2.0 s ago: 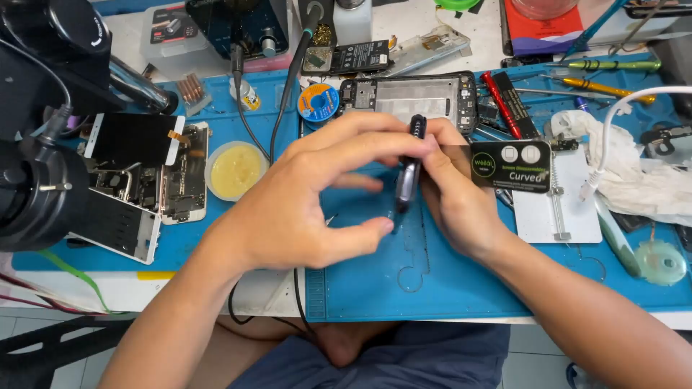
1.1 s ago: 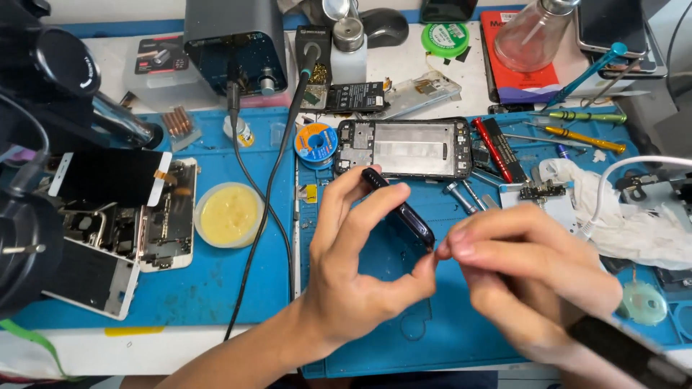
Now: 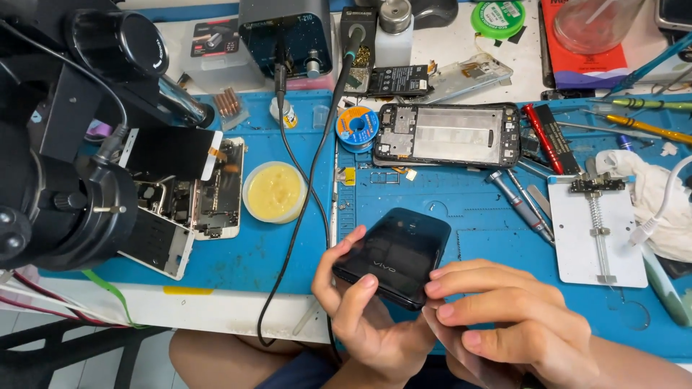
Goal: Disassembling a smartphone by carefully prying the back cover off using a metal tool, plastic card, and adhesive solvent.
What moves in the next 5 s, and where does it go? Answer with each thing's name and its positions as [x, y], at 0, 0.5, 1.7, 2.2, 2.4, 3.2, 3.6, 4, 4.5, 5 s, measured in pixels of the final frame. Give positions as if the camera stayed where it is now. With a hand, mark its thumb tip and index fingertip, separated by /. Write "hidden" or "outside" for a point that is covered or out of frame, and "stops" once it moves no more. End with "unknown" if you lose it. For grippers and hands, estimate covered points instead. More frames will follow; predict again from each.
black Vivo smartphone: [395, 257] [397, 260] [411, 261] [403, 275] [407, 274] [407, 278] [404, 282] [407, 278] [412, 276] [412, 273]
flat metal pry tool with black label: [487, 362] [483, 365] [520, 335] [487, 358] [486, 359] [498, 369] [487, 374] [470, 371] [509, 357] [508, 347]
left hand: [432, 297]/[372, 284] [430, 300]/[377, 293] [443, 319]/[386, 282] [433, 333]/[384, 295] [419, 341]/[393, 295] [416, 350]/[398, 303] [420, 351]/[401, 309] [414, 337]/[401, 302] [445, 340]/[396, 295] [438, 323]/[389, 291]
right hand: [429, 319]/[466, 344] [443, 344]/[454, 342] [456, 287]/[483, 295] [450, 323]/[470, 330] [454, 318]/[456, 316] [456, 332]/[449, 323] [454, 349]/[462, 348] [456, 355]/[467, 354] [471, 321]/[486, 317] [467, 313]/[485, 308]

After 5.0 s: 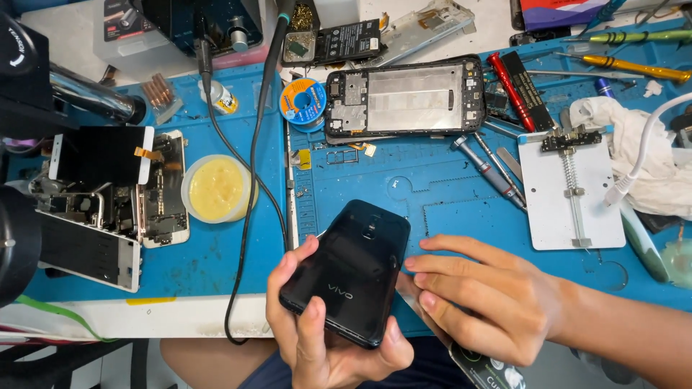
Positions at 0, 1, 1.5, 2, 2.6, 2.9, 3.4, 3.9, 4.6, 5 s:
black Vivo smartphone: [348, 272] [333, 269] [334, 278] [326, 272] [297, 208] [328, 200] [366, 200] [368, 188] [365, 194] [379, 240]
flat metal pry tool with black label: [460, 340] [405, 290] hidden hidden [398, 232] [425, 197] hidden hidden [452, 213] [452, 213]
left hand: [384, 321]/[313, 302] [357, 299]/[288, 262] [308, 318]/[284, 276] [369, 312]/[293, 298] [328, 209]/[265, 172] [320, 164]/[282, 105] [356, 153]/[338, 115] [319, 142]/[315, 105] [304, 152]/[304, 94] [351, 162]/[414, 131]
right hand: [418, 305]/[435, 298] [410, 307]/[392, 276] [406, 308]/[395, 268] [407, 290]/[394, 264] [417, 248]/[405, 231] [437, 204]/[420, 202] [398, 231]/[370, 190] [412, 192]/[359, 199] [396, 251]/[380, 173] [444, 182]/[448, 159]

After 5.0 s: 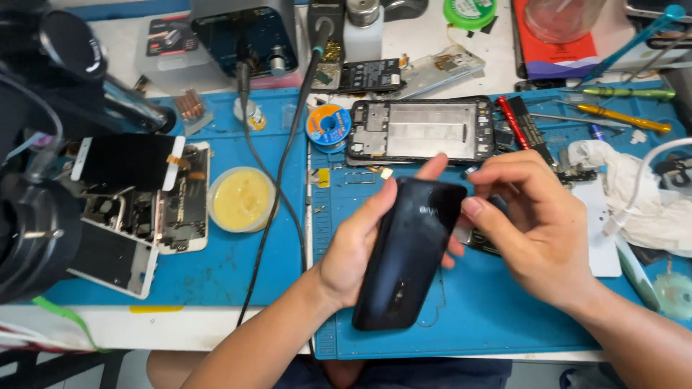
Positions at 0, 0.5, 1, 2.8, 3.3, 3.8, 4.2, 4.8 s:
black Vivo smartphone: [409, 254] [420, 273] [420, 277] [356, 233] [378, 219] stops
flat metal pry tool with black label: [471, 237] [471, 237] [471, 237] [471, 237] [456, 224] [481, 230] [465, 249] [460, 258]
left hand: [390, 179]/[444, 157] [429, 213]/[466, 182] [445, 225]/[473, 185] [307, 153]/[360, 138] [332, 158]/[376, 140] [377, 177]/[364, 145] [370, 178]/[361, 153] [369, 179]/[360, 153]
right hand: [471, 204]/[475, 184] [475, 214]/[481, 211] [466, 230]/[482, 213] [675, 334]/[648, 384] [470, 242]/[468, 223] [472, 245]/[443, 234] [446, 252]/[436, 259] [444, 259]/[456, 275]

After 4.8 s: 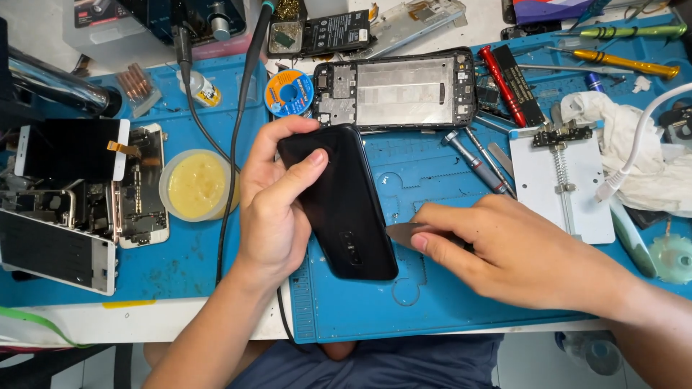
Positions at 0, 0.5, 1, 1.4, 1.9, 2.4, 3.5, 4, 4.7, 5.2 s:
black Vivo smartphone: [341, 203] [343, 215] [351, 223] [356, 229] [348, 236] [341, 230] [329, 225] [327, 222] [317, 215] [315, 214]
flat metal pry tool with black label: [435, 237] [415, 252] [404, 263] [391, 269] [410, 280] [408, 280] [502, 268] [493, 263] [479, 277] [471, 274]
left hand: [322, 158]/[311, 127] [361, 185]/[316, 141] [391, 200]/[332, 149] [387, 198]/[349, 152] [372, 198]/[345, 161] [355, 193]/[316, 161] [315, 185]/[280, 150] [308, 180]/[267, 154] [308, 177]/[261, 163] [310, 174]/[261, 163]
right hand: [417, 239]/[431, 256] [411, 260]/[409, 268] [405, 276]/[433, 282] [398, 283]/[418, 299] [389, 286]/[373, 283] [387, 284]/[364, 280] [450, 250]/[415, 219] [399, 279]/[403, 262] [385, 273]/[398, 268] [382, 269]/[406, 282]

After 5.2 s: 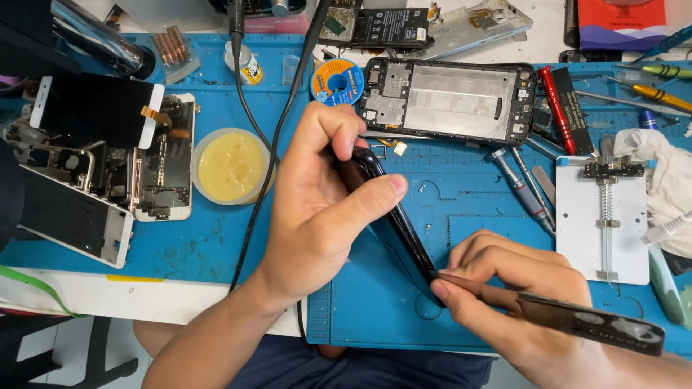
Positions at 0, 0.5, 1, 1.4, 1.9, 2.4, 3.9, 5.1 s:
black Vivo smartphone: [396, 225] [395, 217] [389, 216] [382, 212] [376, 206] [378, 198] stops
flat metal pry tool with black label: [546, 310] [533, 301] [523, 312] [520, 301] [517, 297] [515, 255] [493, 225] [485, 224]
translucent solvent squeeze bottle with needle tip: hidden hidden hidden hidden hidden hidden [685, 356] [587, 315]
left hand: [397, 181]/[342, 161] [402, 164]/[348, 150] [397, 158]/[345, 147] [401, 154]/[352, 140] [392, 139]/[362, 115] [387, 130]/[369, 111] [385, 126]/[368, 98] [386, 130]/[367, 97]
right hand: [434, 286]/[457, 304] [458, 263]/[447, 279] [453, 271]/[440, 277] [451, 263]/[440, 267] [448, 262]/[433, 266] [459, 306]/[428, 248] [627, 381]/outside [555, 336]/[591, 282]

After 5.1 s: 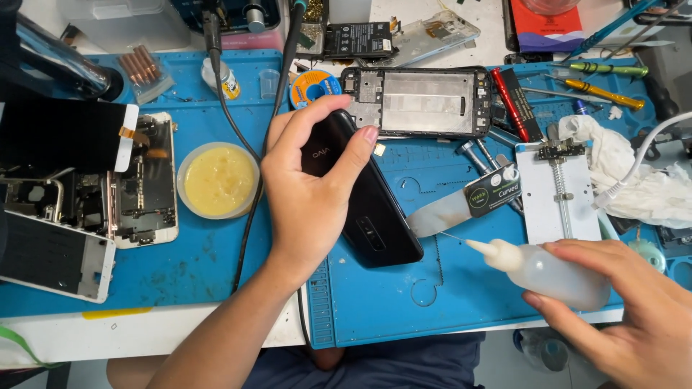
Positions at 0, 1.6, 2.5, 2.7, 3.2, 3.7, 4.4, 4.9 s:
black Vivo smartphone: [365, 192] [374, 181] [380, 203] [382, 202] [375, 200] [373, 198] [376, 207] [386, 205]
flat metal pry tool with black label: [465, 203] [478, 195] [420, 242] [419, 243] [416, 253] [429, 255] [431, 261] [459, 258]
left hand: [369, 130]/[349, 102] [374, 124]/[353, 97] [406, 142]/[389, 116] [408, 142]/[392, 115] [395, 138]/[381, 111] [369, 129]/[354, 107] [371, 137]/[358, 121] [347, 135]/[341, 133]
right hand: [532, 299]/[554, 246] [618, 275]/[616, 270] [422, 251]/[451, 260] [421, 254]/[452, 260] [416, 263]/[439, 271] [437, 256]/[443, 283] [433, 276]/[463, 279] [463, 264]/[465, 290]

